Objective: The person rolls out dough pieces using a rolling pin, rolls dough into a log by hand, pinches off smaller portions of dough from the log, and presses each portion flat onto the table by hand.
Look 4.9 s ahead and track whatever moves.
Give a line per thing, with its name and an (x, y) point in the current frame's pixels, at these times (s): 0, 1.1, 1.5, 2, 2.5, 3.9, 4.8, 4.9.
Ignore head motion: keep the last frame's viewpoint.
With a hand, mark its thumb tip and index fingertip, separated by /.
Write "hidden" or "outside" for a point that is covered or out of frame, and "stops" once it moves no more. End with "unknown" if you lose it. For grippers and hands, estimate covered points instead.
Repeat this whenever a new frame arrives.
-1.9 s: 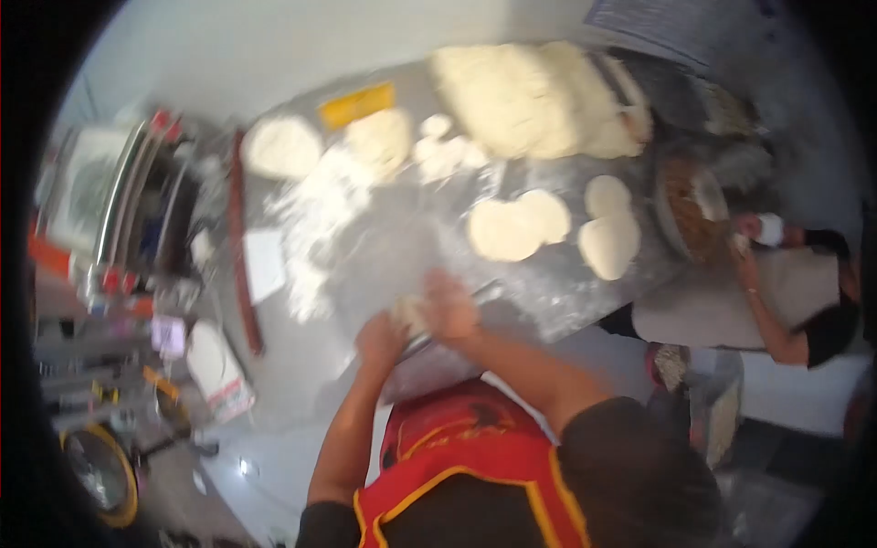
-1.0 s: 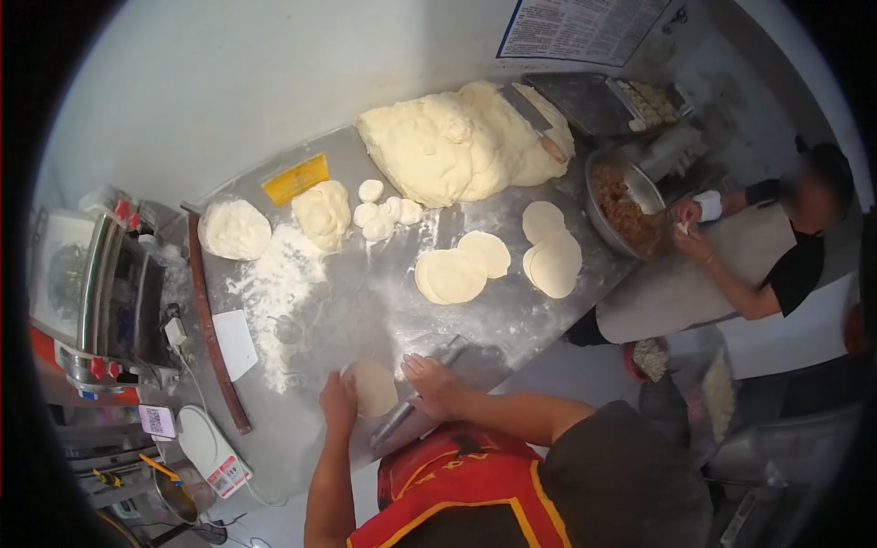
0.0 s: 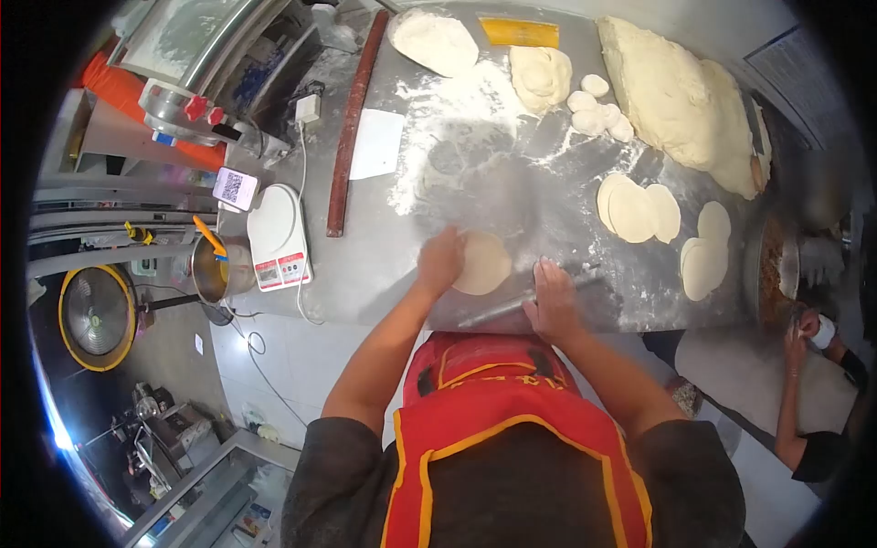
metal rolling pin: (528, 301) (515, 272) (521, 292) (521, 291) (532, 297) (530, 260) stops
round dough wrapper: (480, 262) (473, 267) (459, 266) (455, 273) (471, 266) (641, 219) (618, 204) hidden
round dough wrapper: (663, 212) (663, 212) (663, 212) (663, 212) (663, 212) (663, 212) (654, 209) (637, 204)
left hand: (475, 244)/(468, 238) (467, 255)/(460, 255) (441, 242)/(438, 239) (442, 247)/(439, 240) (488, 244)/(488, 238) (508, 259)/(498, 230) (517, 253)/(505, 230) (519, 253)/(506, 230)
right hand: (525, 292)/(536, 257) (501, 248)/(510, 218) (515, 296)/(521, 264) (512, 292)/(522, 260) (526, 312)/(526, 281) (647, 210)/(651, 197) (641, 201)/(641, 188) (626, 199)/(625, 184)

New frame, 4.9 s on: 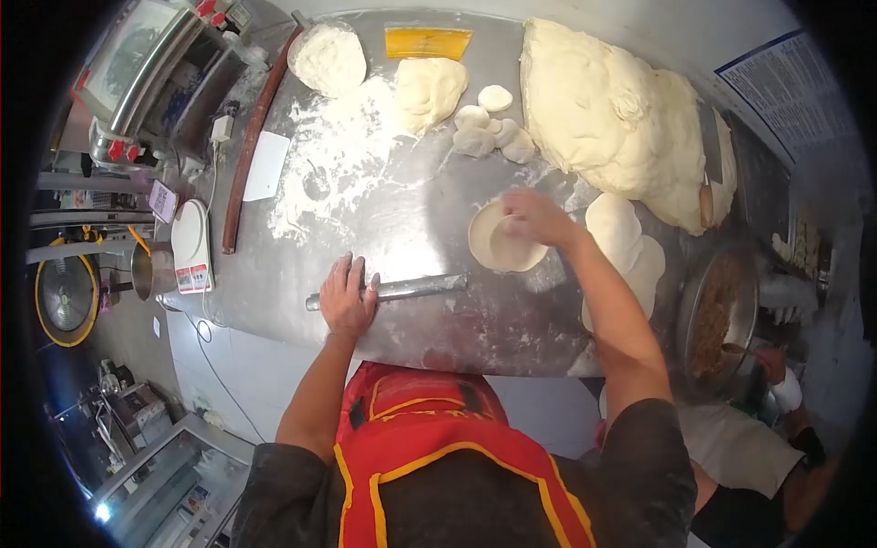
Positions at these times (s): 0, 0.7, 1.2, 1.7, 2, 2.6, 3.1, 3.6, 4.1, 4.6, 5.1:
metal rolling pin: (388, 290) (384, 291) (397, 282) (572, 225) (584, 240) (551, 237) (474, 273) (379, 300) (255, 213) (241, 214) (241, 214)
stack of dough wrappers: (502, 237) (589, 227) stops
medium piece of dough: (429, 92) (429, 92) (429, 92) (429, 92) (429, 92) (429, 92) (429, 92) (429, 92) (429, 92) (452, 59) (442, 277)
left hand: (372, 284)/(360, 260) (373, 280)/(359, 258) (372, 295)/(354, 264) (521, 390)/(542, 361) (514, 385)/(540, 364) (368, 271)/(356, 230) (389, 220)/(358, 200) (382, 308)/(369, 282) (258, 234)/(247, 221) (258, 252)/(242, 228) (387, 250)/(392, 228)
right hand: (507, 231)/(509, 213) (572, 226)/(580, 213) (420, 292)/(418, 273) (582, 278)/(598, 268) (587, 291)/(602, 281) (563, 289)/(579, 276) (509, 309)/(520, 292) (407, 295)/(399, 273) (408, 137)/(450, 103) (448, 63)/(458, 44) (465, 272)/(452, 255)

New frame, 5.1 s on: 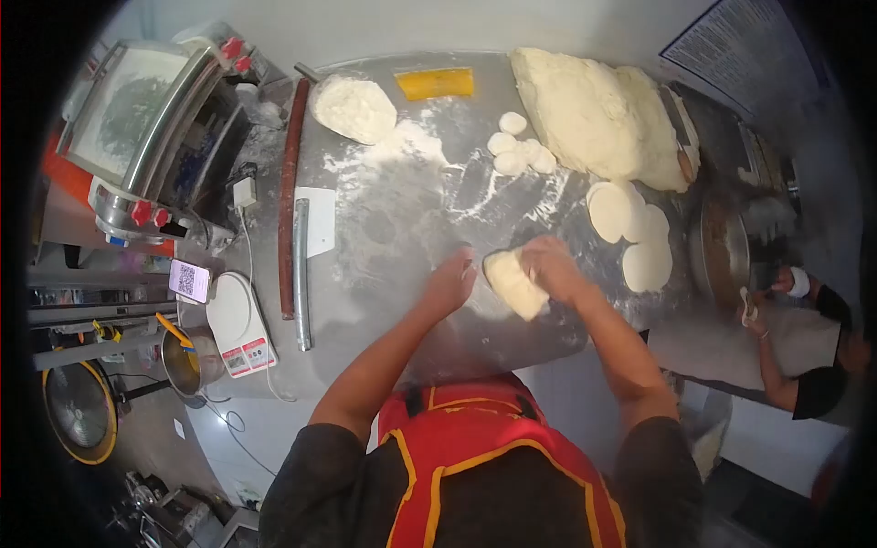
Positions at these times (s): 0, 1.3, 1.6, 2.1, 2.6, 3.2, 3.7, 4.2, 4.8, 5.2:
medium piece of dough: (517, 282) (519, 274) (507, 267) (525, 264) (523, 271) (520, 237) (528, 266) (522, 239) (523, 257) (527, 277)
left hand: (475, 269)/(471, 250) (513, 233)/(507, 229) (502, 228)/(495, 230) (511, 250)/(504, 243) (525, 243)/(513, 240) (509, 201)/(498, 205) (511, 266)/(505, 259) (503, 208)/(500, 214) (516, 225)/(507, 199) (516, 280)/(503, 261)
right hand: (538, 271)/(524, 260) (529, 234)/(537, 231) (515, 238)/(517, 228) (525, 249)/(532, 246) (529, 258)/(529, 246) (531, 203)/(537, 204) (539, 261)/(544, 252) (519, 215)/(523, 216) (528, 226)/(536, 209) (526, 291)/(525, 270)

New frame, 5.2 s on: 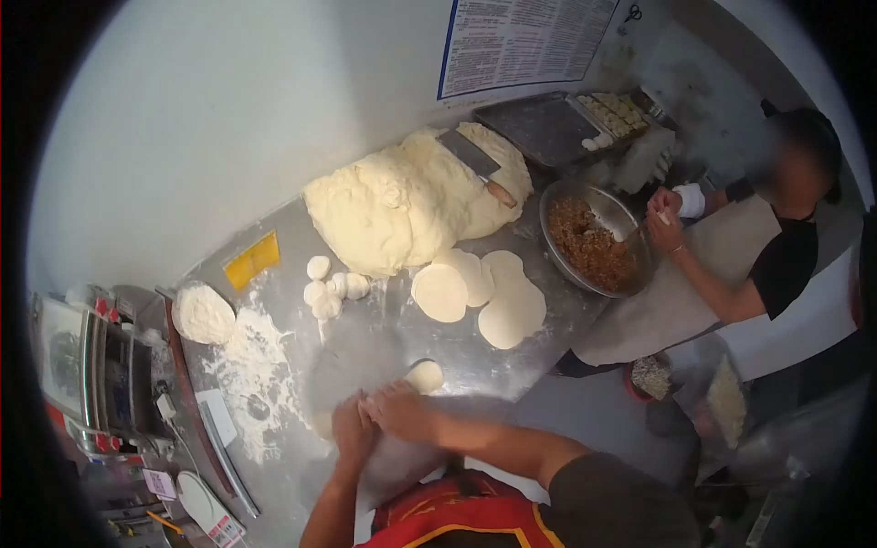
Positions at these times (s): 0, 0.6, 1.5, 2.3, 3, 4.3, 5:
medium piece of dough: (380, 400) (366, 380) (360, 373) (369, 371) (368, 375) (380, 424) (385, 422)
left hand: (372, 407)/(360, 393) (345, 356)/(323, 337) (313, 372)/(298, 360) (352, 355)/(336, 336) (350, 352)/(328, 335) (366, 382)/(341, 363) (408, 411)/(402, 392)
right hand: (373, 418)/(370, 398) (342, 353)/(344, 330) (322, 356)/(327, 329) (348, 349)/(354, 325) (380, 336)/(386, 309) (404, 431)/(406, 407) (414, 423)/(414, 401)

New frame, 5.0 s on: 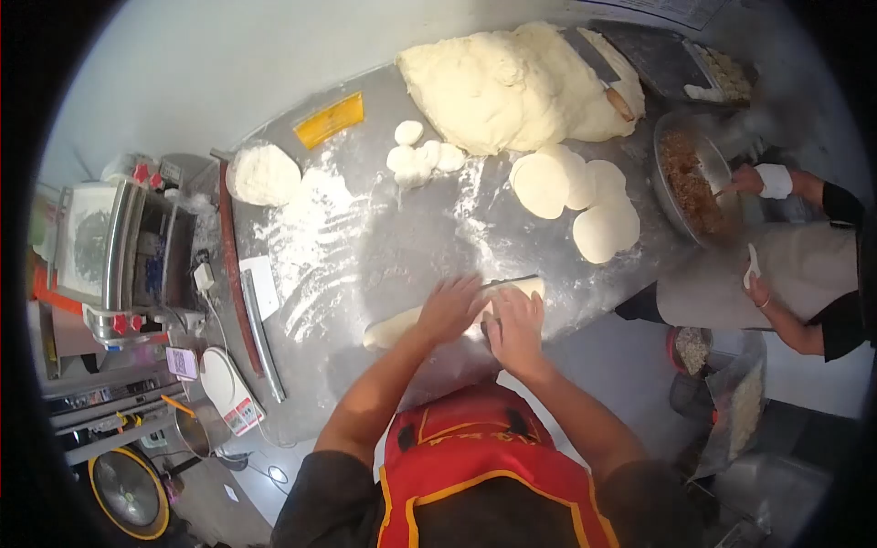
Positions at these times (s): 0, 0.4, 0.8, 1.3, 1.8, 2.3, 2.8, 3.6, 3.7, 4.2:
medium piece of dough: (455, 312) (453, 289) (441, 258) (430, 243) (439, 274) (438, 302) (429, 290) (456, 299) (458, 309) (449, 286)
left hand: (482, 305)/(479, 282) (431, 304)/(409, 276) (415, 273)/(412, 247) (402, 251)/(393, 224) (380, 271)/(357, 245) (404, 340)/(392, 313) (402, 307)/(397, 277) (439, 326)/(423, 289) (441, 340)/(422, 305) (422, 308)/(404, 272)
right hand: (489, 320)/(495, 295) (471, 286)/(484, 252) (432, 275)/(436, 239) (436, 243)/(449, 210) (414, 252)/(432, 220) (399, 334)/(412, 296) (418, 319)/(419, 279) (513, 316)/(513, 273) (521, 336)/(521, 292) (514, 288)/(505, 253)

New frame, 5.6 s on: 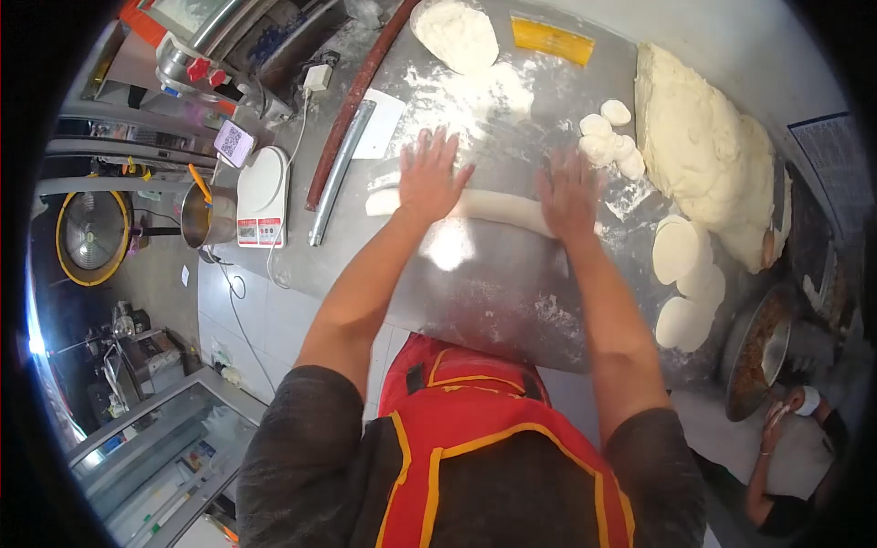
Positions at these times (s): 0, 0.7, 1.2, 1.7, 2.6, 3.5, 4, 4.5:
medium piece of dough: (486, 205) (478, 209) (475, 241) (481, 257) stops
left hand: (468, 176)/(456, 144) (462, 171)/(454, 145) (459, 183)/(446, 153) (540, 154)/(520, 119) (479, 238)/(471, 200) (433, 174)/(410, 150) (498, 288)/(505, 243) (481, 279)/(482, 239)
right hand: (540, 180)/(554, 150) (494, 175)/(500, 150) (467, 265)/(476, 225) (527, 276)/(540, 247) (540, 268)/(549, 246) (527, 250)/(537, 225) (554, 282)/(561, 247) (539, 298)/(553, 265)

